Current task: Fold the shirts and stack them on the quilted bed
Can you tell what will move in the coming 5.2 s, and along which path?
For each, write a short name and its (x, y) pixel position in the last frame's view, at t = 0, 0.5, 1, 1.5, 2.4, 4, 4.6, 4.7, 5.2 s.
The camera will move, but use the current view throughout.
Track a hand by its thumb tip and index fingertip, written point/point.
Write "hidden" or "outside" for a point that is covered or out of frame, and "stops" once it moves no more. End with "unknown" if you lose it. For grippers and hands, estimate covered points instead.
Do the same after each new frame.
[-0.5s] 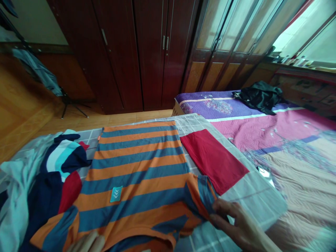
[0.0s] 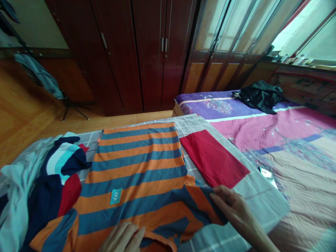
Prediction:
right hand: (210, 192)/(209, 198) (205, 204)/(207, 214) (204, 190)/(196, 181) (207, 183)/(211, 191) (210, 185)/(212, 185) (164, 163)/(160, 151) (211, 196)/(215, 201) (212, 198)/(218, 204) (211, 202)/(210, 196)

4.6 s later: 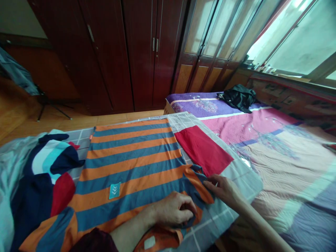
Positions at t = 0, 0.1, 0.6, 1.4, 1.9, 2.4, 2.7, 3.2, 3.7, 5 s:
orange and blue striped T-shirt: (135, 176) (136, 177) (134, 178) (135, 180) (135, 179) (136, 179) (135, 179) (135, 179) (136, 177) (146, 172)
left hand: (191, 216)/(198, 217) (191, 214)/(198, 215) (189, 203)/(193, 189) (175, 192)/(179, 174) (174, 190)/(179, 179) (163, 182)/(166, 181) (158, 184)/(165, 177) (160, 180)/(166, 171) (169, 214)/(170, 211) (32, 246)/(29, 237)
right hand: (205, 180)/(208, 185) (206, 182)/(210, 188) (205, 184)/(204, 181) (196, 174)/(184, 169) (190, 165)/(187, 166) (185, 155)/(182, 157) (183, 162)/(182, 163) (182, 162)/(183, 161) (168, 197)/(161, 180) outside

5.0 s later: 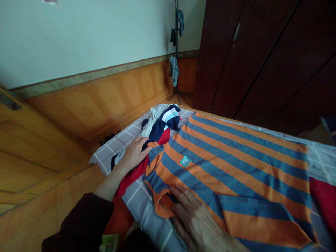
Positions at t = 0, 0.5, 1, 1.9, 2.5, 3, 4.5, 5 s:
orange and blue striped T-shirt: (220, 176) (221, 173) (220, 173) (225, 174) (229, 176) (225, 172) (213, 171) (215, 172)
left hand: (151, 147)/(152, 143) (155, 137)/(154, 137) (146, 139)/(149, 135) unknown
right hand: (174, 219)/(168, 208) (176, 219)/(166, 205) (177, 216)/(169, 205) (174, 216)/(169, 205) (174, 221)/(168, 207) (175, 215)/(170, 202) (200, 161)/(200, 156) (198, 159)/(198, 155)

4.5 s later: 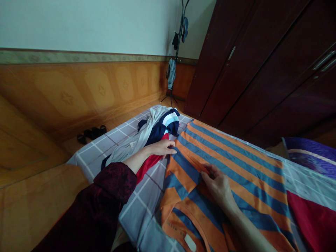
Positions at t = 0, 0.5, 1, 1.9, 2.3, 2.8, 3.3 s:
orange and blue striped T-shirt: (215, 183) (221, 185) (224, 191) (221, 191) (220, 185) (220, 183) (220, 182)
left hand: (177, 153)/(173, 153) (180, 202)/(171, 196) (147, 215)/(151, 222) (174, 155)/(180, 153) (171, 152)/(172, 153) (179, 152)/(180, 153) (185, 160)/(185, 149)
right hand: (202, 171)/(200, 166) (200, 170)/(198, 165) (201, 168)/(198, 164) (199, 179)/(193, 176) (198, 180)/(191, 178) (198, 182)/(191, 178) (187, 192)/(189, 198)

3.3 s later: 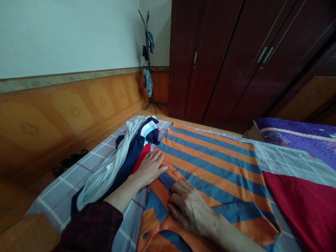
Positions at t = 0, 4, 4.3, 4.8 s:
left hand: (167, 168)/(166, 156) (200, 153)/(198, 141) (173, 174)/(179, 160) (151, 203)/(163, 191)
right hand: (170, 205)/(174, 211) (159, 212)/(154, 201) (167, 236)/(160, 201) (198, 221)/(190, 196)

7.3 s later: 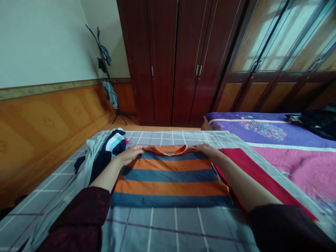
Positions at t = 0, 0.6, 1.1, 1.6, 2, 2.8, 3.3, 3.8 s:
left hand: (148, 155)/(151, 153) (145, 155)/(144, 153) (151, 149)/(154, 147) (161, 162)/(160, 150) (163, 165)/(163, 155) unknown
right hand: (192, 151)/(195, 154) (188, 147)/(190, 149) (181, 156)/(180, 148) (172, 165)/(174, 154) (171, 158)/(174, 148) (185, 162)/(189, 151) (191, 178)/(190, 165) (191, 181)/(189, 170)

